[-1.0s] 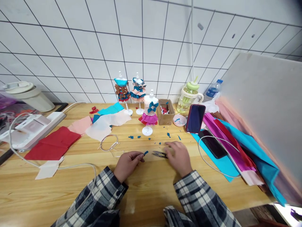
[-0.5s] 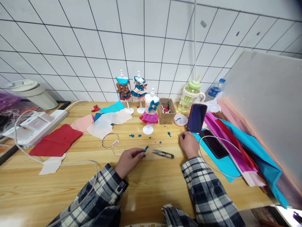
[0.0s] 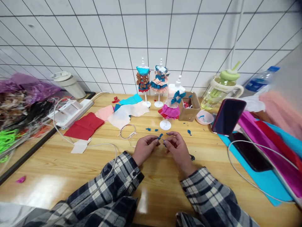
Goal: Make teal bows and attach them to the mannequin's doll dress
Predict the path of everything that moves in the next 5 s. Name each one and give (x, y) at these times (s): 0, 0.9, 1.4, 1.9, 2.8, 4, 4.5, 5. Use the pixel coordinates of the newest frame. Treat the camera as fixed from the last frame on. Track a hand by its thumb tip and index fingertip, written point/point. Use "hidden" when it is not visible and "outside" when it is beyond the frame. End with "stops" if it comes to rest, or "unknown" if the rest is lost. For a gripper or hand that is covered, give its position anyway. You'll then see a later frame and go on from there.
teal fabric bow piece: (160, 136) (165, 143) (164, 143) (164, 143) (163, 144) (164, 142) (161, 146) (162, 147)
left hand: (159, 140)/(159, 139) (163, 147)/(163, 147) (162, 146)/(162, 147) (163, 148)/(163, 147) (163, 145)/(162, 149) (162, 150)/(164, 145) (163, 150)/(163, 146) (162, 149)/(161, 146)
right hand: (164, 142)/(168, 136) (164, 147)/(169, 143) (164, 147)/(169, 145) (164, 147)/(168, 145) (163, 147)/(163, 146) (165, 147)/(165, 145) stops

